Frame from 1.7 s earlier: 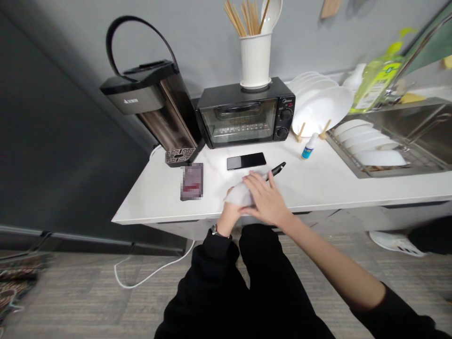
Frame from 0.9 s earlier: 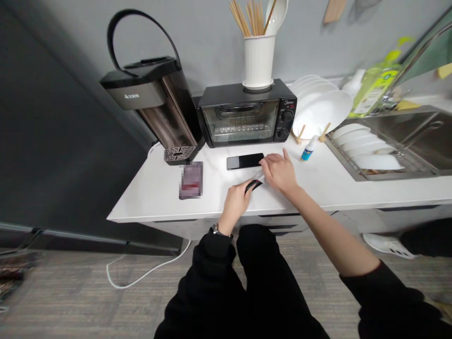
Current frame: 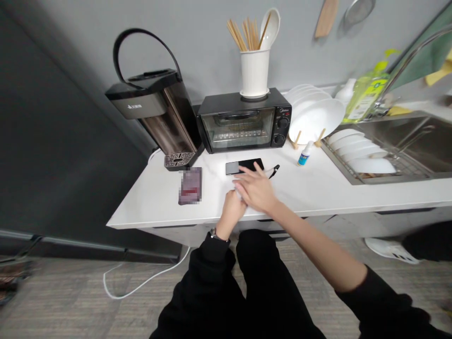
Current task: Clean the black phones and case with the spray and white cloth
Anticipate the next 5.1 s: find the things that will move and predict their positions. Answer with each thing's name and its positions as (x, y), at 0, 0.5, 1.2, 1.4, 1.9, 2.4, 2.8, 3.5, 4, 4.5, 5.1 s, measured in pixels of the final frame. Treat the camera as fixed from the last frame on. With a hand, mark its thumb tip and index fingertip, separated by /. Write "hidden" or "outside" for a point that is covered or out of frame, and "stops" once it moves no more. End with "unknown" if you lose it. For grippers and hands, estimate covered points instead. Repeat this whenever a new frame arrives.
white cloth: (240, 187) (242, 194) (248, 183) (256, 180) (261, 177) (266, 174) (245, 193) (246, 191) (247, 189) (259, 178) hidden
left hand: (246, 192)/(251, 190) (247, 191)/(252, 189) (245, 194)/(250, 195) (247, 192)/(253, 190) (249, 189)/(254, 186) (247, 192)/(251, 193) (247, 194)/(252, 196) (250, 189)/(255, 184) (247, 194)/(251, 192) (246, 193)/(251, 192) (251, 189)/(257, 182)
right hand: (243, 179)/(237, 178) (242, 179)/(233, 175) (243, 180)/(236, 176) (251, 173)/(246, 172) (251, 169)/(250, 170) (242, 179)/(241, 173) (241, 187)/(239, 175) (251, 172)/(250, 165) (238, 189)/(236, 179) (234, 190)/(227, 184) (258, 165)/(253, 168)

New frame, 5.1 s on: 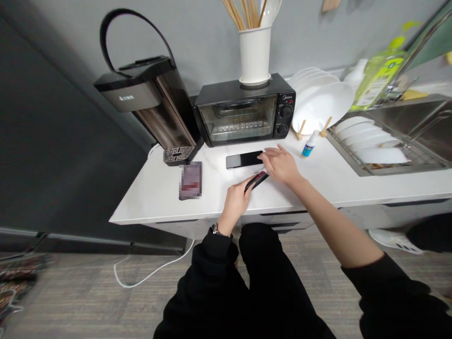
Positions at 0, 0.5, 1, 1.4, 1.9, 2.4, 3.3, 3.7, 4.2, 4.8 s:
black phone case: (263, 175) (261, 176) (261, 177) (262, 176) (265, 175) (257, 164) (273, 177) (269, 177) (270, 178) (265, 183)
white cloth: hidden hidden (264, 172) (269, 167) (259, 175) (273, 175) hidden hidden hidden (270, 175)
left hand: (252, 184)/(258, 177) (252, 184)/(257, 176) (250, 187)/(255, 184) (250, 185)/(254, 182) (247, 187)/(251, 186) (264, 170)/(256, 163) (263, 185)/(275, 171) (264, 187)/(261, 164) (273, 190)/(267, 168) (261, 194)/(252, 168)
right hand: (259, 159)/(254, 162) (260, 157)/(254, 160) (248, 171)/(243, 168) (245, 171)/(241, 169) (231, 187)/(228, 178) (280, 150)/(274, 171) (294, 163)/(275, 180) (278, 164)/(273, 167) (278, 166)/(272, 160) (269, 178)/(273, 161)

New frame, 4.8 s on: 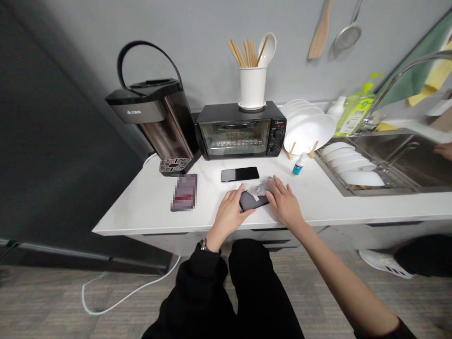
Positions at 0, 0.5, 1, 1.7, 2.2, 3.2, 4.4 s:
white cloth: (263, 189) (263, 190) (245, 200) (268, 190) (279, 194) (272, 189) (275, 189)
right hand: (262, 193)/(266, 176) (257, 206)/(266, 181) (242, 222)/(245, 192) (260, 204)/(270, 182) (254, 206)/(257, 190) (260, 205)/(258, 188) (252, 202)/(259, 182)

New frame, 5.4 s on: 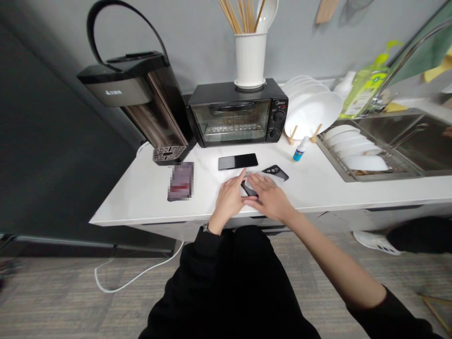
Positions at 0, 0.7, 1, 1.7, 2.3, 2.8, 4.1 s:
white cloth: (257, 182) (266, 179) (256, 187) (260, 181) (264, 175) (266, 174) (260, 186)
left hand: (254, 196)/(247, 168) (256, 198)/(247, 168) (253, 198)/(245, 170) (254, 200)/(244, 169) (258, 206)/(245, 168) (253, 206)/(247, 171) (251, 202)/(241, 167)
right hand: (245, 201)/(248, 177) (259, 196)/(255, 178) (244, 208)/(243, 179) (250, 214)/(251, 175) (247, 199)/(257, 168) (258, 200)/(260, 173) (250, 206)/(250, 179)

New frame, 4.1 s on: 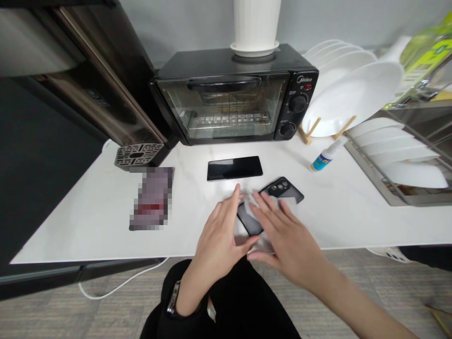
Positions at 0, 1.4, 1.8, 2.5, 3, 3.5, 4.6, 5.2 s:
white cloth: (268, 212) (280, 190) (277, 204) (283, 189) (267, 205) (287, 196) (267, 203) (251, 225)
left hand: (253, 234)/(240, 184) (254, 234)/(245, 184) (253, 235)/(247, 186) (253, 233)/(248, 187) (256, 234)/(251, 188) stops
right hand: (253, 243)/(254, 201) (255, 233)/(270, 184) (249, 244)/(267, 190) (252, 224)/(272, 183) (252, 237)/(269, 190) (272, 228)/(292, 185) (252, 239)/(265, 193) (239, 262)/(237, 214)

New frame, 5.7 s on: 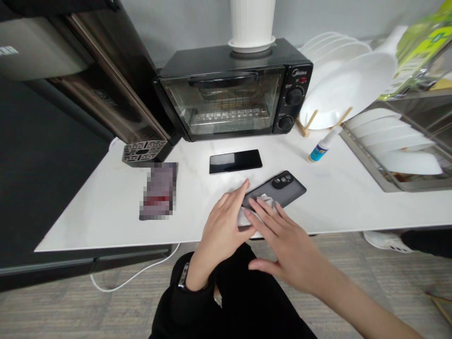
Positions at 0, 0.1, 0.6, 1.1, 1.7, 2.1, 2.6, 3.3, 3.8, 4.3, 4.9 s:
black phone case: (273, 195) (274, 195) (274, 199) (274, 200) (274, 199) (270, 194) (279, 189) (255, 163) stops
white cloth: (256, 209) (257, 208) (277, 189) (276, 189) (265, 209) (307, 196) (274, 205) (263, 182) (304, 178) (303, 185) (259, 202)
black phone with gray back: (235, 161) (235, 161) (235, 161) (235, 161) (235, 161) (235, 161) (239, 162) (236, 166) (265, 196) (269, 203) (271, 205)
left hand: (258, 223)/(251, 179) (258, 222)/(251, 180) (258, 224)/(252, 179) (259, 225)/(251, 179) (255, 226)/(251, 182) (239, 190)/(240, 204) (237, 179)/(232, 154) (221, 187)/(223, 177) (257, 213)/(248, 186) (255, 226)/(255, 194) (254, 229)/(242, 186)
right hand: (256, 250)/(256, 202) (258, 249)/(255, 201) (269, 215)/(278, 177) (267, 212)/(283, 171) (277, 214)/(261, 196) (318, 202)/(305, 189) (283, 210)/(273, 204) (267, 182)/(262, 186) (288, 184)/(290, 182) (304, 188)/(300, 192) (245, 237)/(247, 204)

